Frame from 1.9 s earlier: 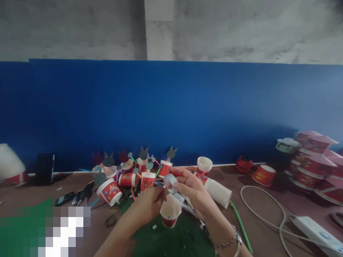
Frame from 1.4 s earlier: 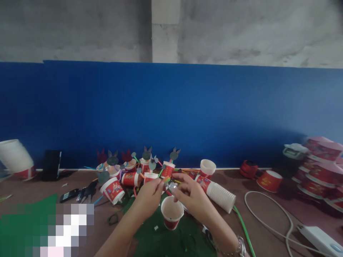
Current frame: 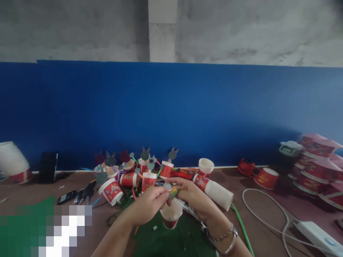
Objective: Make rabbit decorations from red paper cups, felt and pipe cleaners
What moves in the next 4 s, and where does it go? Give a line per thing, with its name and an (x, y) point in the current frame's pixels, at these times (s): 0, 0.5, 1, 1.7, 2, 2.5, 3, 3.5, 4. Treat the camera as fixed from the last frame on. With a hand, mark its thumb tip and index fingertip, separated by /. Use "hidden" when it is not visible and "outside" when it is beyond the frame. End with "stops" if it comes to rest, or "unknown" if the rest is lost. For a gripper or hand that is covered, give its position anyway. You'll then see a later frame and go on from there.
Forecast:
clear tape roll: (168, 188) (172, 184) (171, 187) (174, 189) (174, 190) (175, 189) (174, 189) (174, 190) (172, 195)
bundle of orange, yellow and green straws: (172, 192) (174, 199) (169, 198) (166, 183) (164, 181) stops
left hand: (171, 191)/(170, 206) (172, 200)/(171, 213) (167, 200)/(168, 209) (164, 182)/(164, 191) (164, 180)/(163, 187) (164, 189)/(166, 191) (164, 181)/(165, 189) (166, 180)/(166, 186) (167, 180)/(166, 188)
right hand: (176, 196)/(165, 181) (178, 182)/(172, 173) (173, 179)/(171, 172) (174, 190)/(171, 180) (175, 194)/(171, 181) (175, 180)/(173, 173) (174, 184)/(170, 179) (174, 189)/(172, 179) (179, 190)/(174, 181)

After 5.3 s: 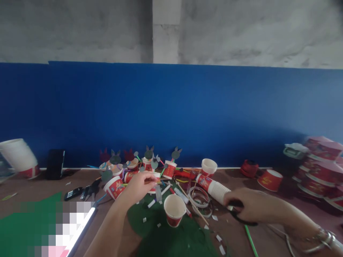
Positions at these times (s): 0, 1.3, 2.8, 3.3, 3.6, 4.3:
clear tape roll: (159, 195) (152, 201) (148, 222) stops
bundle of orange, yellow and green straws: (155, 181) (154, 176) (160, 194) (166, 198) (171, 206) (176, 207)
black-handled scissors: (234, 209) (169, 198) (189, 198) hidden hidden hidden
left hand: (157, 183)/(159, 184) (156, 177)/(156, 179) (165, 175)/(161, 172) (174, 179)/(168, 176) (181, 187)/(174, 176) (184, 189)/(182, 194)
right hand: (238, 209)/(227, 209) (177, 201)/(167, 193) (196, 201)/(191, 195) (171, 179)/(169, 182) (174, 179)/(177, 189) (174, 181)/(177, 188)

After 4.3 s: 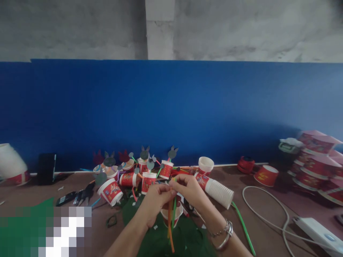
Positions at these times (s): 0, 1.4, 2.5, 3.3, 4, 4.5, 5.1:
bundle of orange, yellow and green straws: (172, 208) (183, 208) (169, 182) (162, 186) (171, 186) (174, 182) (175, 188)
left hand: (180, 190)/(178, 195) (179, 199)/(182, 194) (169, 179)/(171, 182) (164, 175)/(165, 182) (177, 186)/(174, 191) (174, 184)/(173, 183) (176, 186)/(178, 196)
right hand: (170, 181)/(173, 189) (176, 172)/(173, 178) (172, 190)/(169, 169) (178, 194)/(173, 185) (170, 179)/(175, 190) (178, 172)/(177, 181) (173, 181)/(174, 191)

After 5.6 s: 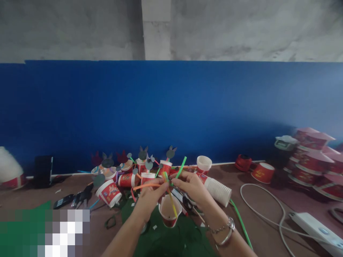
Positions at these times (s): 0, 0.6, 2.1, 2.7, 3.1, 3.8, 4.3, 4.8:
bundle of orange, yellow and green straws: (169, 186) (169, 187) (170, 184) (171, 187) (175, 184) (177, 187) (177, 188) (171, 199)
left hand: (169, 182)/(169, 184) (173, 186)/(172, 182) (167, 178)/(169, 183) (170, 187)/(171, 194) (172, 199)/(171, 177) (176, 225)/(165, 191) (173, 218)/(163, 197) (174, 221)/(163, 197)
right hand: (170, 179)/(169, 179) (171, 181)/(170, 187) (170, 179)/(169, 186) (167, 187)/(167, 196) (170, 180)/(172, 188) (177, 179)/(177, 183) (177, 181)/(175, 186) (165, 199)/(163, 204)

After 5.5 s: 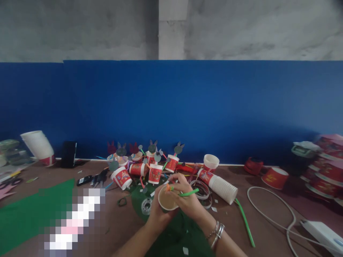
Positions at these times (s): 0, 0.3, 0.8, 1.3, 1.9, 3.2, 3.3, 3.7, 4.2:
bundle of orange, yellow and green straws: (174, 191) (172, 192) (173, 193) (169, 196) (170, 201) hidden hidden hidden hidden
right hand: (168, 191)/(164, 192) (166, 195)/(163, 193) (167, 196)/(164, 197) (177, 187)/(174, 174) (168, 203)/(159, 200) (176, 200)/(171, 207) (176, 199)/(173, 207) (174, 202)/(171, 213) (176, 201)/(171, 209)

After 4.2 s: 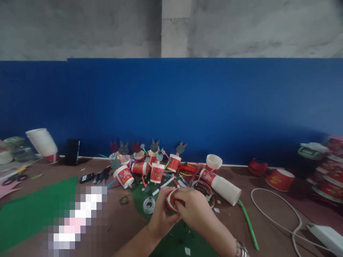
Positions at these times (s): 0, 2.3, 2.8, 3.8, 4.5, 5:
bundle of orange, yellow and green straws: hidden (171, 183) (168, 185) (173, 196) (178, 203) (179, 204)
red paper cup: (173, 201) hidden (166, 188) (171, 196) (176, 202) (176, 200)
right hand: (178, 201)/(174, 209) (171, 198)/(174, 211) (171, 200)/(177, 209) (178, 196)/(183, 209) (180, 185)/(177, 178) (178, 192)/(179, 205)

